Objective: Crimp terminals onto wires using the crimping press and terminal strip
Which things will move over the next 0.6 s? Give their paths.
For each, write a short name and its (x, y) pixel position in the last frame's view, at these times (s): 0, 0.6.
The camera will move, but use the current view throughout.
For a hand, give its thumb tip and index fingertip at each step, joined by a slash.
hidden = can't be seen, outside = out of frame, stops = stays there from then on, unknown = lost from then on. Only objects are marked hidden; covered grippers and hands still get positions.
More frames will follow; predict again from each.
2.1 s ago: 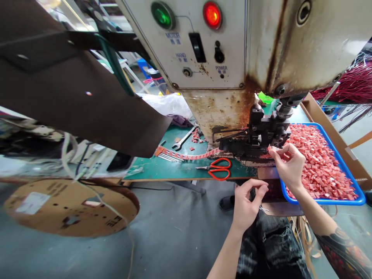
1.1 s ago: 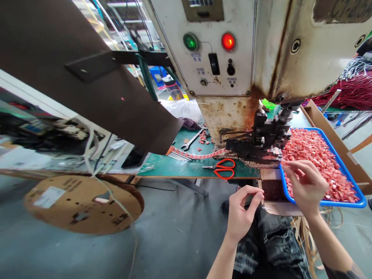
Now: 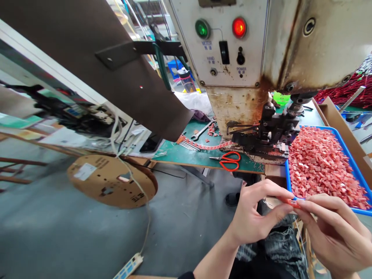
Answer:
left hand: (294, 209)/(295, 201) (290, 218)/(288, 202)
right hand: (299, 204)/(299, 206) (292, 206)/(292, 209)

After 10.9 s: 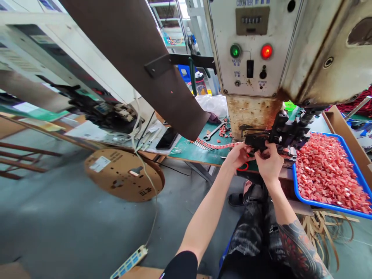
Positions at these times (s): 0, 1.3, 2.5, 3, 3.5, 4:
left hand: (251, 143)/(246, 147) (251, 144)/(246, 147) (250, 143)/(246, 146) (247, 138)/(244, 144) (257, 152)/(252, 156) (248, 158)/(248, 163)
right hand: (259, 151)/(262, 145) (259, 151)/(264, 145) (257, 150)/(264, 142) (258, 150)/(263, 141) (251, 228)/(249, 232) (263, 230)/(261, 232)

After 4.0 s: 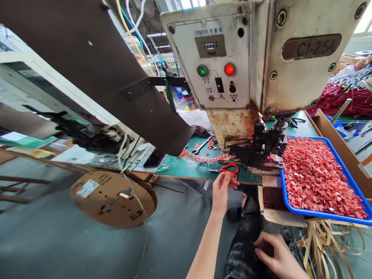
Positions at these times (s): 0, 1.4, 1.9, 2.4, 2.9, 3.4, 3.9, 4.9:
strip of red terminals: (210, 160) hidden (212, 156) (213, 158) (215, 160) (222, 160) stops
right hand: (255, 252)/(254, 254) (244, 247)/(246, 249) (248, 245)/(250, 246) (248, 244)/(251, 246) (239, 257)/(242, 262) (250, 174)/(249, 153) (253, 163)/(254, 148) (251, 164)/(250, 149)

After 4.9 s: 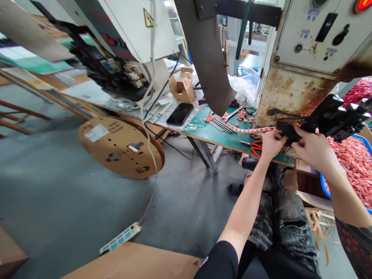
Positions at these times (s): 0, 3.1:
left hand: (286, 137)/(286, 141) (291, 193)/(279, 203)
right hand: (295, 141)/(294, 126) (344, 109)/(347, 105)

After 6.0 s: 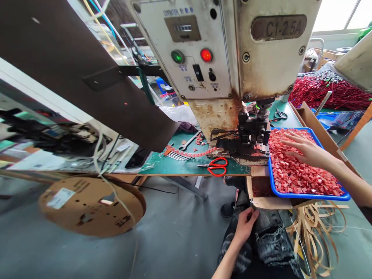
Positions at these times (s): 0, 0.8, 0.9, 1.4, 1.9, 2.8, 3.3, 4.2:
small red crimp terminal: hidden hidden hidden hidden hidden hidden (284, 151) (272, 187)
left hand: (259, 210)/(252, 221) (248, 208)/(251, 213) (247, 207)/(249, 210) (247, 209)/(248, 207) (247, 207)/(249, 212) (245, 206)/(248, 216) (246, 205)/(248, 215) (248, 204)/(248, 215)
right hand: (288, 151)/(282, 143) (238, 241)/(240, 253) (239, 238)/(240, 250) (240, 229)/(239, 241) (240, 234)/(239, 244) (284, 155)/(279, 149) (294, 158)/(297, 155) (271, 199)/(273, 184)

